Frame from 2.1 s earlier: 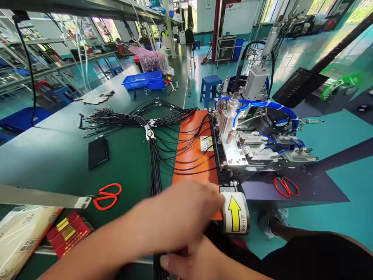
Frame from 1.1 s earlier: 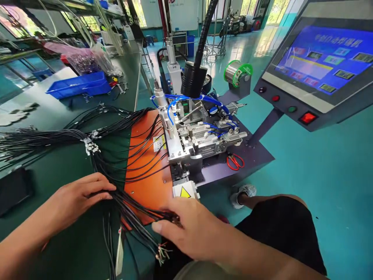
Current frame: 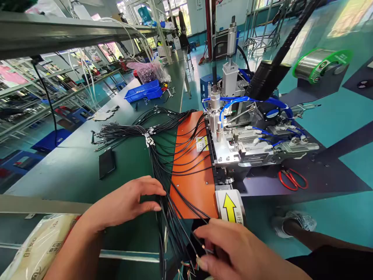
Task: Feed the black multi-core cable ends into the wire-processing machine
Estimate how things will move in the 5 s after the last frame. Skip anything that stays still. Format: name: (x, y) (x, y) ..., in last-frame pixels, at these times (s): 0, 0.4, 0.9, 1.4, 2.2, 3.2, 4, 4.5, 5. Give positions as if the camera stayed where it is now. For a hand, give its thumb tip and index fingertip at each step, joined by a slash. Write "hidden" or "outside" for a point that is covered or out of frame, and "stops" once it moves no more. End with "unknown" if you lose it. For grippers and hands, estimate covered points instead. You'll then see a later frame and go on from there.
black cable with stripped end: (189, 204) (188, 205) (183, 200) (190, 198) (182, 173) stops
left hand: (162, 205)/(167, 199) (170, 205)/(182, 201) (152, 200)/(160, 202) (181, 192)/(188, 189) (226, 188)/(231, 186) (228, 193)/(227, 195) (229, 193)/(232, 192) (228, 192)/(229, 195) (228, 190)/(228, 194)
right hand: (206, 262)/(195, 240) (220, 234)/(213, 234) (212, 230)/(205, 231) (213, 226)/(209, 195) (245, 196)/(245, 185) (242, 191)/(235, 189) (240, 184)/(242, 194) (240, 185)/(237, 185) (236, 187)/(235, 191)

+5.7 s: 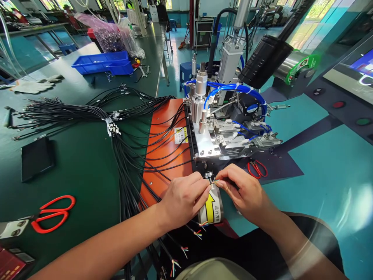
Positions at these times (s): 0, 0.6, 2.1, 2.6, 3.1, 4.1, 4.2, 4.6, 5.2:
left hand: (210, 189)/(210, 190) (206, 187)/(213, 177) (200, 181)/(209, 177) (206, 180)/(210, 177) (207, 183)/(210, 180) (203, 186)/(215, 189) (203, 184)/(215, 188) (208, 185)/(212, 184) (208, 185)/(213, 185)
right hand: (221, 183)/(219, 185) (221, 177)/(219, 182) (214, 170)/(217, 179) (222, 174)/(221, 179) (223, 178)/(221, 179) (216, 188)/(222, 193) (215, 187)/(223, 194) (223, 179)/(222, 187) (224, 175)/(224, 185)

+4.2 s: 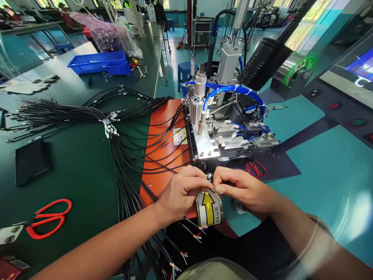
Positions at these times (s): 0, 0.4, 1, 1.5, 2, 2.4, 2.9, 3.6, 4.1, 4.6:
left hand: (203, 186)/(214, 190) (208, 187)/(212, 186) (208, 187)/(213, 187) (207, 187)/(212, 186) (209, 190)/(208, 193) (211, 189)/(208, 190) (210, 188)/(208, 190) (209, 187)/(207, 191) (210, 188)/(208, 191) (207, 184)/(208, 187)
right hand: (215, 189)/(222, 196) (222, 180)/(221, 189) (224, 177)/(223, 186) (224, 180)/(223, 186) (216, 187)/(216, 194) (237, 185)/(234, 181) (222, 178)/(215, 183) (214, 185)/(214, 186) (215, 183)/(215, 187) (214, 178)/(215, 183)

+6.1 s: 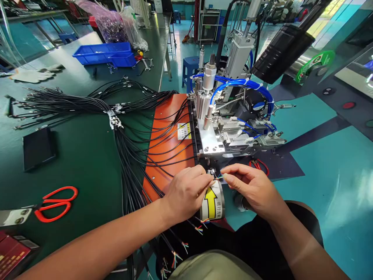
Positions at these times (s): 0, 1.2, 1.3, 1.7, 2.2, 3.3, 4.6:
left hand: (212, 182)/(213, 184) (202, 176)/(212, 172) (202, 176)/(212, 172) (203, 175)/(211, 172) (202, 175)/(211, 172) (202, 175)/(211, 172) (205, 178)/(215, 172)
right hand: (224, 177)/(221, 174) (218, 167)/(216, 171) stops

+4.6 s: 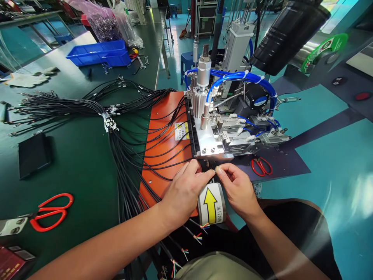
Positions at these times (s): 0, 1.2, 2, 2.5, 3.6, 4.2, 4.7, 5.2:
left hand: (204, 181)/(214, 174) (204, 181)/(211, 175) (204, 181)/(210, 176) (207, 179)/(211, 177) (205, 180)/(211, 177) (198, 177)/(203, 176) (196, 179)/(200, 179) (197, 185)/(202, 180)
right hand: (217, 169)/(215, 173) (214, 175)/(214, 183) (220, 172)/(218, 177) (217, 171)/(214, 172) (216, 167)/(216, 175) (217, 166)/(218, 175) (220, 166)/(221, 177) (196, 231)/(194, 236)

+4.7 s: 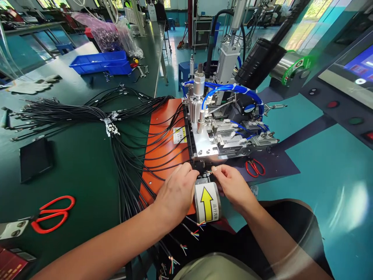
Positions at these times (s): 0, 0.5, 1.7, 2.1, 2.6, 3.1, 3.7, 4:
black cable with stripped end: hidden (153, 193) (155, 178) stops
left hand: (194, 179)/(198, 180) (195, 184)/(199, 180) (209, 185)/(212, 184) (208, 181)/(208, 187) (207, 180)/(205, 188) (208, 184)/(207, 188) (208, 187)/(209, 189) (208, 184)/(209, 185)
right hand: (216, 166)/(217, 177) (194, 228)/(192, 233) (224, 188)/(224, 174) (224, 188)/(222, 177) (222, 185)/(219, 178) (220, 175)/(216, 176) (216, 177)/(217, 185) (228, 171)/(224, 172)

